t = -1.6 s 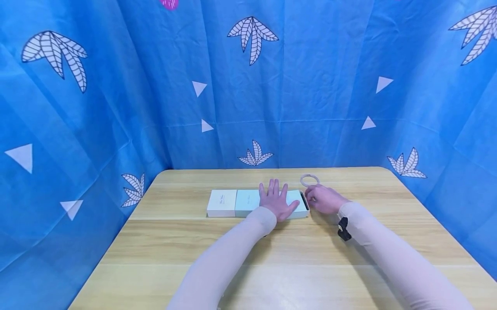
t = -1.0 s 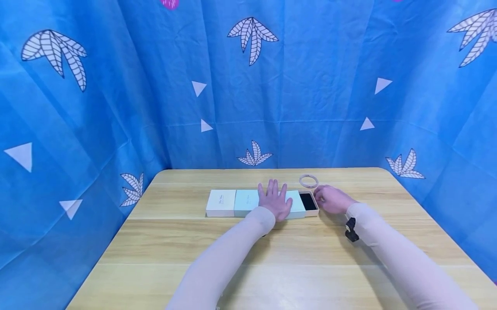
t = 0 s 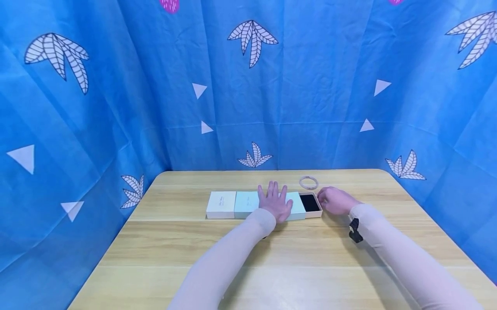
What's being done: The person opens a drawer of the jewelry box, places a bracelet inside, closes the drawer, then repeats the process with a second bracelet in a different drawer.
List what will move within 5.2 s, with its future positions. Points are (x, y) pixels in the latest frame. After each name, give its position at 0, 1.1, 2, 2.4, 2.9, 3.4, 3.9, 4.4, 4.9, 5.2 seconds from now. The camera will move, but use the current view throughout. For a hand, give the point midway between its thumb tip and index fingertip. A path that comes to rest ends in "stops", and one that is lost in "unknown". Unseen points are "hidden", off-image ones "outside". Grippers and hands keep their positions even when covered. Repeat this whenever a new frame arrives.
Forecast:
right hand: (318, 206) (311, 185) (302, 184) (300, 184) (301, 185) (301, 185) (301, 185) (301, 182) (304, 181) (305, 182)

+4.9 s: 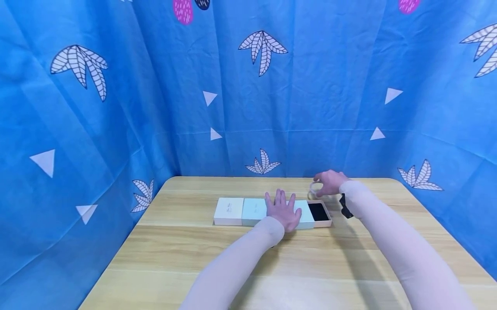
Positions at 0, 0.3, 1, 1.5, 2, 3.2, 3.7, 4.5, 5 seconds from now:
pale bangle bracelet: (316, 189) (318, 189) (321, 192) (322, 197) (321, 205) (316, 208) stops
right hand: (313, 188) (314, 189) (317, 194) (317, 200) (317, 207) (310, 211) (309, 212) (314, 211) (319, 208)

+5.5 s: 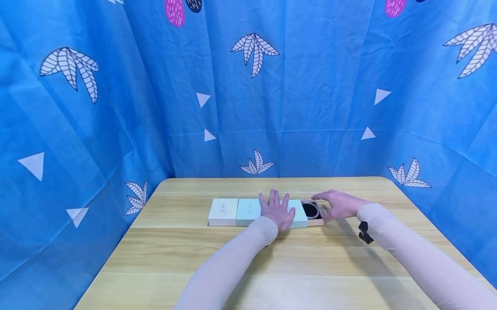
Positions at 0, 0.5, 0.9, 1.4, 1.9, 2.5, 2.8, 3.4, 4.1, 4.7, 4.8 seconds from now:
right hand: (315, 210) (315, 210) (315, 210) (313, 210) (310, 211) (308, 211) (306, 211) (302, 212) stops

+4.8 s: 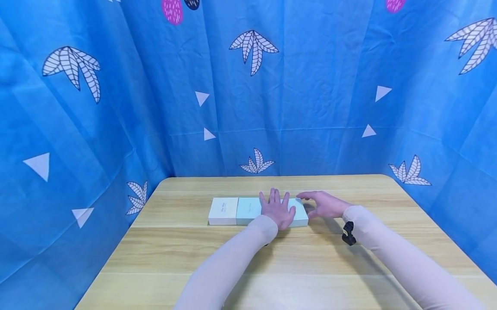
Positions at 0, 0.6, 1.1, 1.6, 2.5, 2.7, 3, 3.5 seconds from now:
mint green jewelry box: (294, 211) (294, 211) (294, 211) (294, 212) (293, 212) (291, 211) (287, 209) (282, 209)
left hand: (289, 199) (289, 200) (289, 201) (290, 202) (287, 208) (285, 207) (281, 206) (276, 205)
right hand: (299, 208) (300, 206) (298, 207) (299, 208) (297, 209) (295, 208) (292, 206) (285, 206)

